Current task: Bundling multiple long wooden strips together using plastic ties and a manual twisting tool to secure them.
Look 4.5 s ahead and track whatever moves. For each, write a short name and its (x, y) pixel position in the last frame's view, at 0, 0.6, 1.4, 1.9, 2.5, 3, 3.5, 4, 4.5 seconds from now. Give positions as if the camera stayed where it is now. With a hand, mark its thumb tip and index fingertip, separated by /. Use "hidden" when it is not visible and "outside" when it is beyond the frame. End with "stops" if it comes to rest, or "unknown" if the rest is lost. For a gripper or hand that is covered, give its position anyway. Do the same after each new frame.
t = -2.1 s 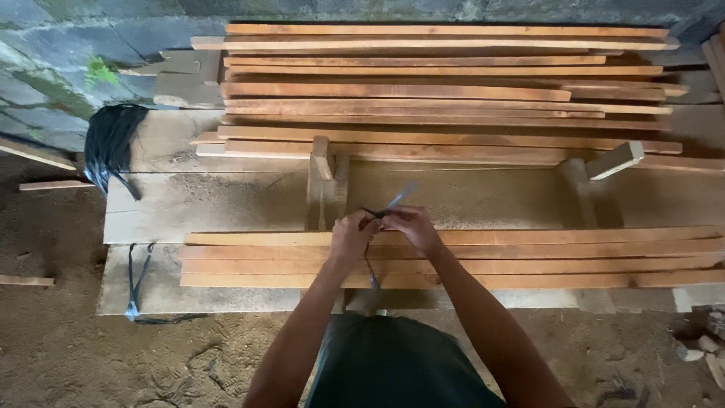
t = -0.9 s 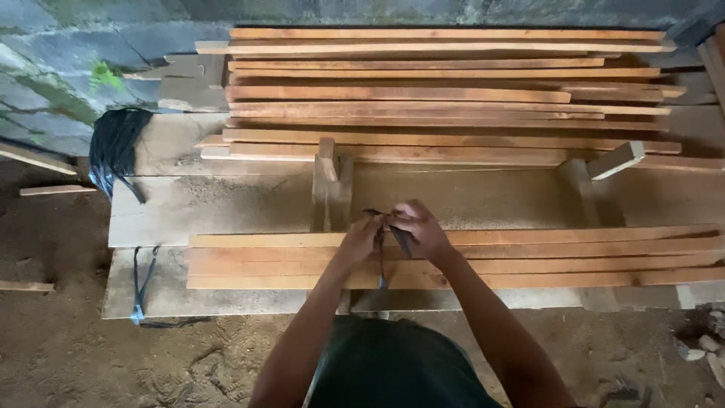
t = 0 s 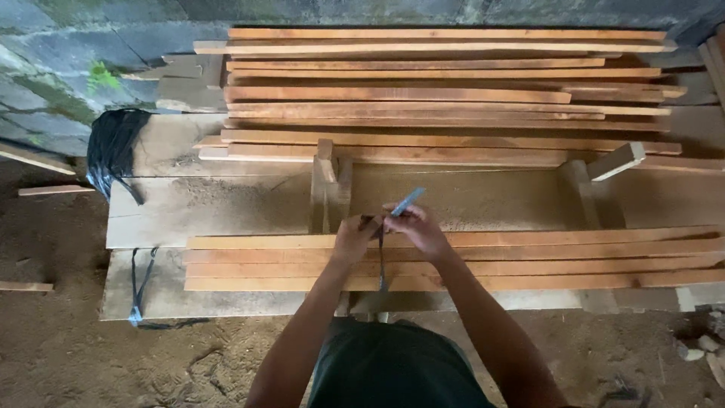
left hand: (382, 220)/(382, 225) (366, 224)/(360, 236) (383, 228)/(373, 241) (374, 229)/(365, 243) (367, 225)/(363, 233) (364, 232)/(351, 238) (368, 213)/(371, 220) (361, 230)/(366, 237) (363, 227)/(363, 233)
right hand: (385, 220)/(388, 213) (394, 208)/(394, 217) (388, 221)/(393, 231) (381, 224)/(382, 222) (383, 225)/(383, 222) (388, 213)/(387, 213) (390, 188)/(380, 200) (372, 200)/(373, 201) (380, 185)/(381, 193)

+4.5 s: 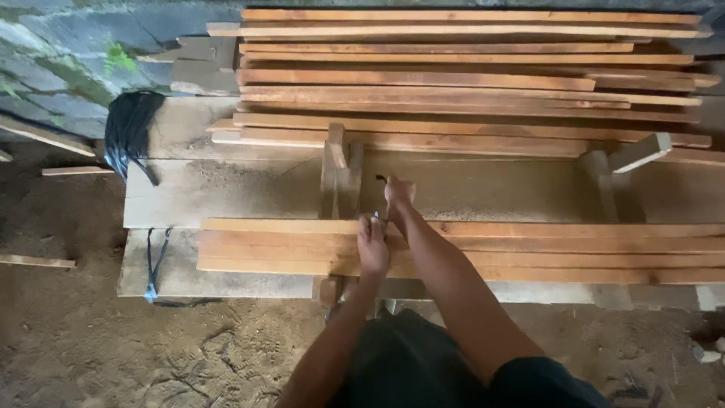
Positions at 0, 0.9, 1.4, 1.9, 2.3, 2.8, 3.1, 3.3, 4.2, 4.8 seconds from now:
bundle of long wooden strips: (485, 252) (484, 249) (480, 244) (482, 237) (484, 250) (492, 248) (493, 246) (494, 244) (490, 249) (488, 246)
black plastic tie: (385, 222) (387, 235) (386, 234) (389, 232) (387, 236) (397, 236) (394, 229) (394, 226) (391, 228) (388, 228)
left hand: (375, 215)/(375, 222) (375, 229)/(379, 237) (381, 237)/(386, 242) (381, 228)/(388, 238) (378, 233)/(384, 232) (396, 239)/(398, 244) (385, 228)/(393, 234) (384, 224)/(388, 234) stops
right hand: (393, 173)/(394, 182) (381, 187)/(386, 200) (379, 187)/(380, 198) (381, 195)/(386, 201) (380, 186)/(383, 194) (385, 200)/(387, 212) (384, 183)/(392, 192) (388, 177)/(388, 192) (384, 176)/(389, 196) (385, 193)/(388, 194)

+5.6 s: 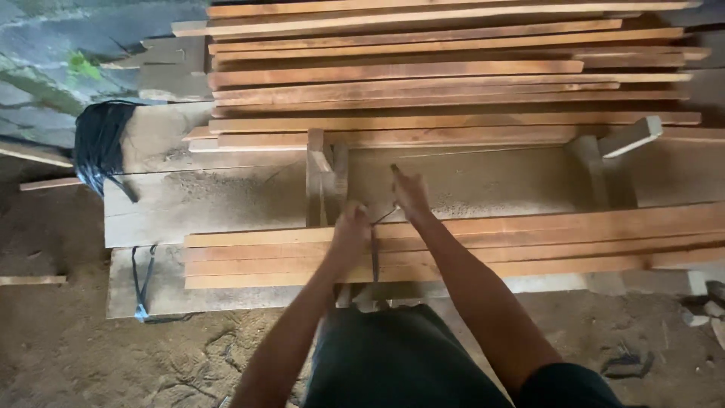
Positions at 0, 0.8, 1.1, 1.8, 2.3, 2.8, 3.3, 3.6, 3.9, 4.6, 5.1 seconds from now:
left hand: (366, 210)/(367, 218) (359, 194)/(362, 198) (355, 216)/(354, 227) (369, 212)/(370, 214) (379, 214)/(376, 207) (372, 218)/(371, 208) (376, 222)/(370, 217) (375, 220)/(369, 221) (364, 219)/(356, 217) (371, 219)/(349, 210) (371, 230)/(352, 215)
right hand: (393, 172)/(392, 188) (375, 245)/(370, 236) (373, 239)/(367, 230) (391, 252)/(390, 231) (390, 200)/(381, 188) (346, 175)/(342, 155) (373, 228)/(378, 217) (375, 231)/(374, 214) (375, 230)/(370, 214) (375, 228)/(369, 220) (375, 228)/(372, 224)

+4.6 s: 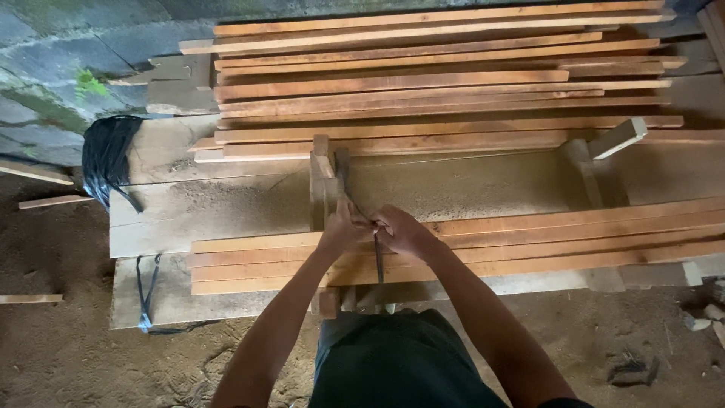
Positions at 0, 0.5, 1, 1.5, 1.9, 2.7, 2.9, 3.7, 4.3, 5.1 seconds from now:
left hand: (375, 222)/(354, 214) (375, 233)/(356, 219) (372, 232)/(352, 228) (371, 231)/(359, 226) (372, 229)/(371, 228) (369, 230)/(361, 231) (373, 233)/(362, 234) (369, 234)/(359, 228) (365, 240)/(355, 248) (372, 236)/(360, 242)
right hand: (380, 231)/(373, 223) (380, 231)/(376, 227) (373, 234)/(375, 229) (379, 222)/(380, 228) (374, 228)/(373, 229) (371, 226)/(380, 225) (374, 227)/(381, 226) (369, 214)/(375, 211) (363, 209)/(369, 215) (354, 195)/(359, 207)

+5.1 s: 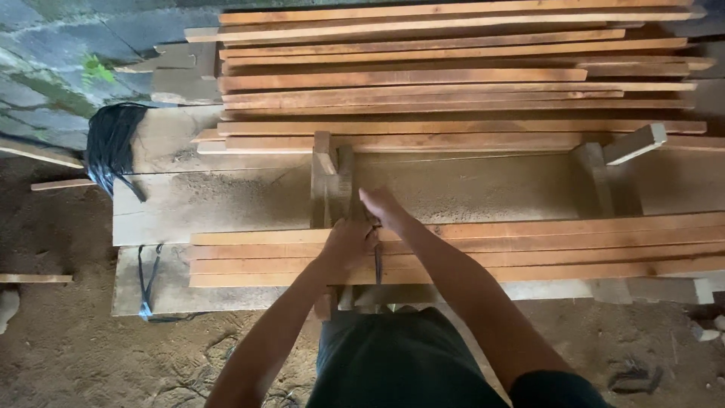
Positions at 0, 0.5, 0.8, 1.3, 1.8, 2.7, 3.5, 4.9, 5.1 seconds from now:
bundle of long wooden strips: (476, 252) (476, 252) (476, 252) (476, 252) (476, 252) (475, 257) (468, 257) (500, 245) (493, 237)
black plastic tie: (376, 232) (378, 233) (375, 234) (376, 234) (377, 236) (389, 247) stops
black plastic tie: (141, 274) (141, 274) (141, 274) (141, 274) (141, 274) (141, 274) (141, 274) (178, 248) (170, 271)
left hand: (378, 233)/(365, 239) (374, 236)/(364, 242) (386, 234)/(368, 239) (378, 228)/(368, 232) (371, 233)/(362, 240) (314, 218)/(302, 240) (304, 266)/(303, 237) (196, 248)/(183, 245) (177, 243)/(188, 246)
right hand: (361, 190)/(365, 202) (360, 192)/(365, 199) (371, 201)/(374, 201) (364, 185)/(371, 199) (357, 192)/(364, 199) (390, 212)/(413, 236) (398, 242)/(417, 212) (391, 235)/(438, 205) (392, 232)/(435, 202)

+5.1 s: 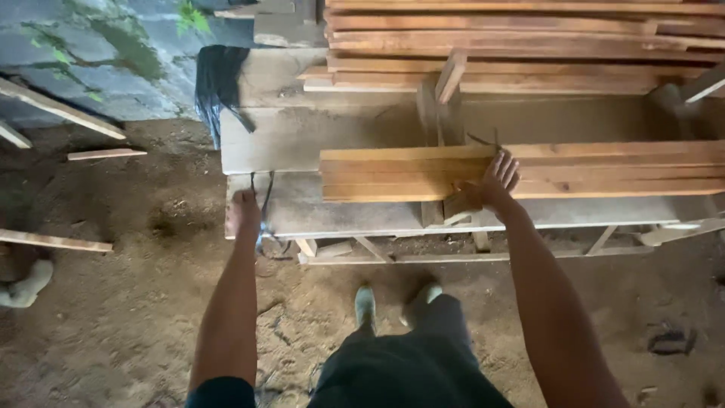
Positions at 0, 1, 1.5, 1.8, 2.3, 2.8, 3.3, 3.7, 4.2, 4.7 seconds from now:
bundle of long wooden strips: (566, 170) (595, 177) (595, 177) (595, 177) (595, 177) (595, 177) (595, 177) (595, 177) (547, 181) (540, 183)
black plastic tie: (254, 206) (572, 240) outside outside outside outside outside outside (625, 125) (638, 115)
left hand: (247, 189)/(254, 195) (473, 201)/(473, 197) (519, 204)/(526, 207) (516, 187)/(523, 187) (504, 126)/(512, 128) (527, 87)/(527, 87) (637, 108)/(634, 109) (626, 125)/(605, 132) (605, 212)/(599, 160) (589, 214)/(593, 164)
right hand: (460, 178)/(503, 147) (494, 218)/(490, 232) (600, 240)/(606, 261) (657, 243)/(648, 254) (719, 198)/(707, 202) outside (660, 128)/(655, 113) (667, 129)/(659, 128) (605, 140)/(598, 142) (597, 143)/(596, 154)

